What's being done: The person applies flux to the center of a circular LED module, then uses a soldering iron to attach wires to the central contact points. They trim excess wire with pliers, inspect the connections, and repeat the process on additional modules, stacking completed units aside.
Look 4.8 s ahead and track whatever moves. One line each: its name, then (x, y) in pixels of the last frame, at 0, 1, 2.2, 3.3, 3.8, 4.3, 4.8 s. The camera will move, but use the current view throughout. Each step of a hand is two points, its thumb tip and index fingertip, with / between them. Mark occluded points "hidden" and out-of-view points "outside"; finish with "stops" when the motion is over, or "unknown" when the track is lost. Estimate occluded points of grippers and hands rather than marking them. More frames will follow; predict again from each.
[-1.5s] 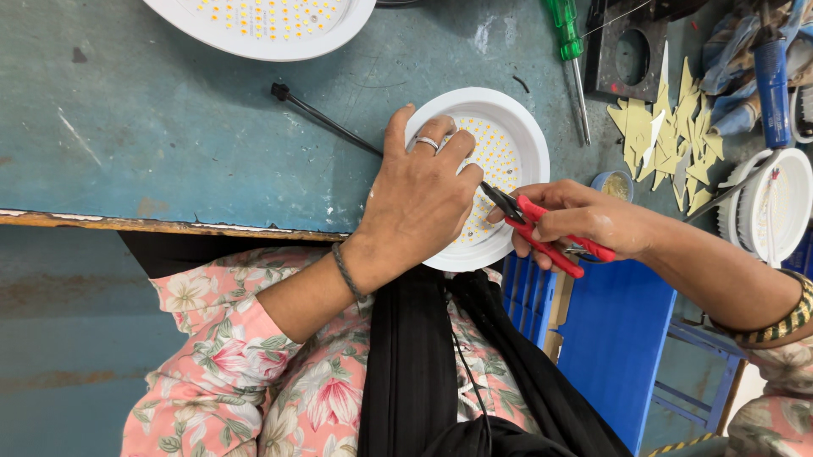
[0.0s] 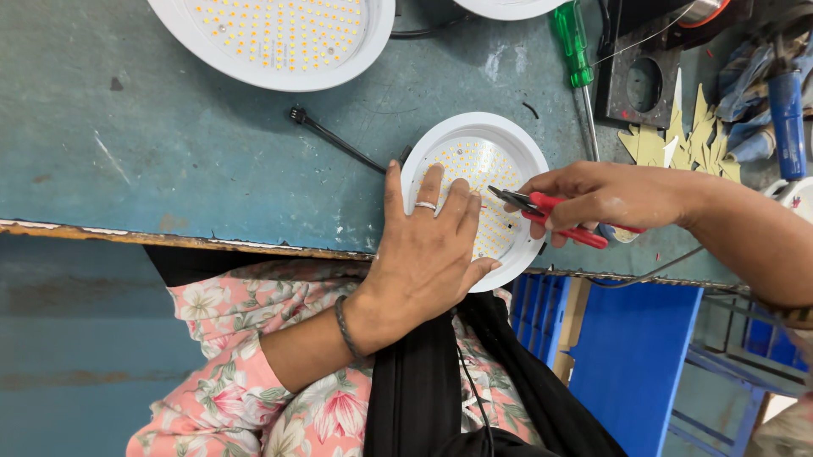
right hand: (550, 224)/(516, 226) (538, 228)/(509, 215) (545, 218)/(523, 209) (544, 222)/(509, 215) (546, 221)/(513, 217) (548, 222)/(512, 216) (551, 212)/(521, 199)

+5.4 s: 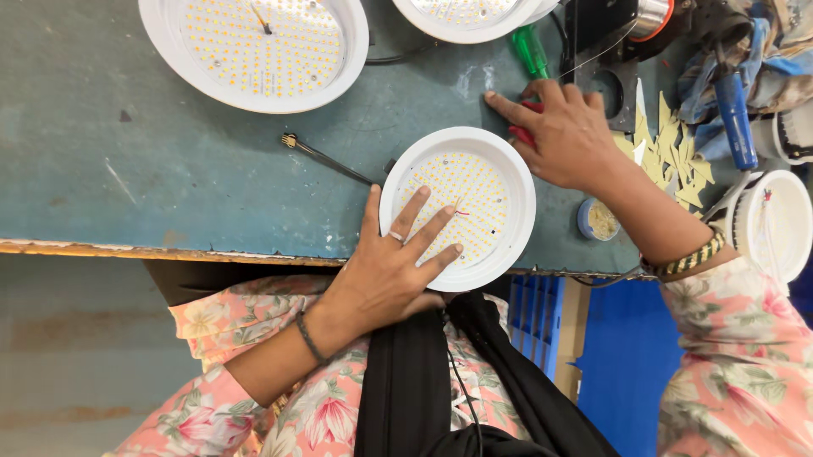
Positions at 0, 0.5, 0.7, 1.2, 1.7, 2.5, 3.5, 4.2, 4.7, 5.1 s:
round white LED module: (457, 208) (381, 119) (427, 199) (425, 211) (438, 210) stops
red-handled cutting pliers: (526, 121) (501, 116) (513, 126) stops
blue-handled soldering iron: (729, 95) (729, 95) (729, 95) (729, 95) (729, 95) (729, 95) (729, 95) (729, 95) (729, 95) (712, 173)
left hand: (440, 300)/(452, 249) (339, 231)/(358, 197) (385, 292)/(396, 256) (416, 259)/(420, 228) (427, 233)/(434, 221) (434, 223)/(427, 221) (428, 218)/(424, 217) stops
right hand: (510, 138)/(492, 91) (491, 129)/(481, 95) (499, 138)/(503, 84) (469, 241)/(502, 188) (490, 232)/(516, 172) (493, 231)/(504, 175) (495, 229)/(501, 175) (489, 229)/(499, 181) (700, 121)/(703, 107) unknown

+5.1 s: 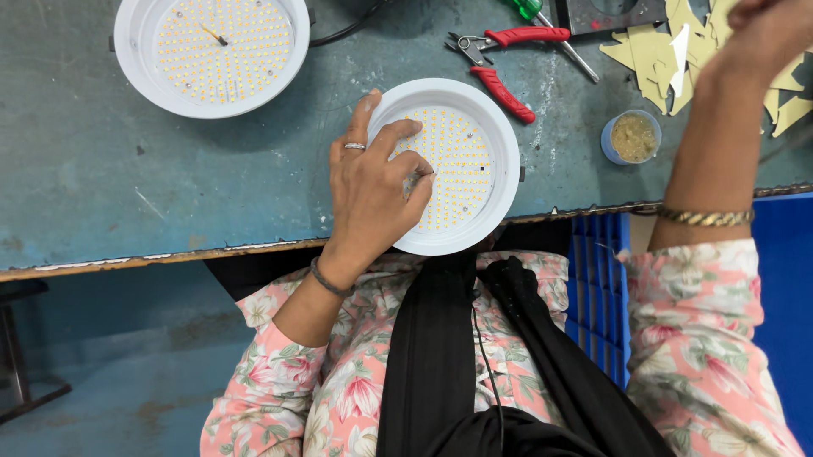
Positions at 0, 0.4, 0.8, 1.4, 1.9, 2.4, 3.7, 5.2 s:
round white LED module: (440, 166) (436, 172) (436, 175) (449, 162) (452, 159) (452, 159) (447, 159) (408, 182)
blue-handled soldering iron: (789, 67) (774, 129) (682, 147) (632, 179) (599, 183) (589, 192) (546, 116) (488, 128)
left hand: (427, 179)/(420, 181) (426, 179)/(423, 175) (427, 182)/(421, 178) (435, 174)/(426, 174) (435, 175)/(427, 178) (434, 173)/(426, 175) (423, 179)/(432, 149) (401, 197)/(395, 177)

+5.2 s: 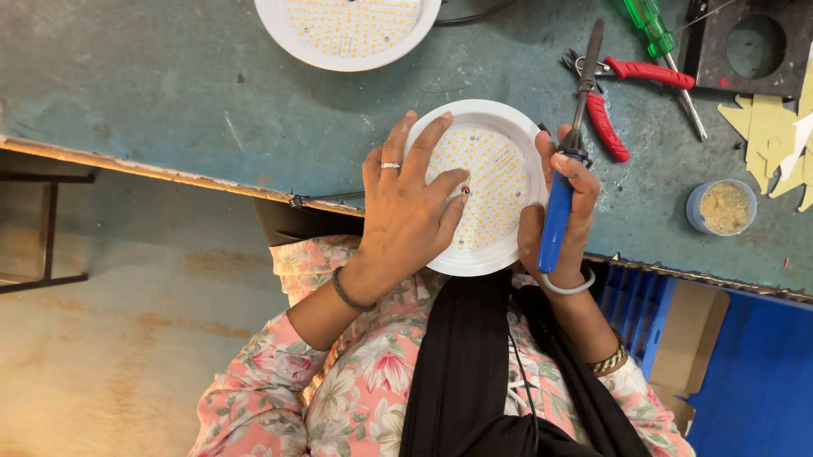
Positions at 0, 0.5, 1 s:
left hand: (462, 199)/(463, 179) (457, 202)/(446, 199) (459, 211)/(465, 200)

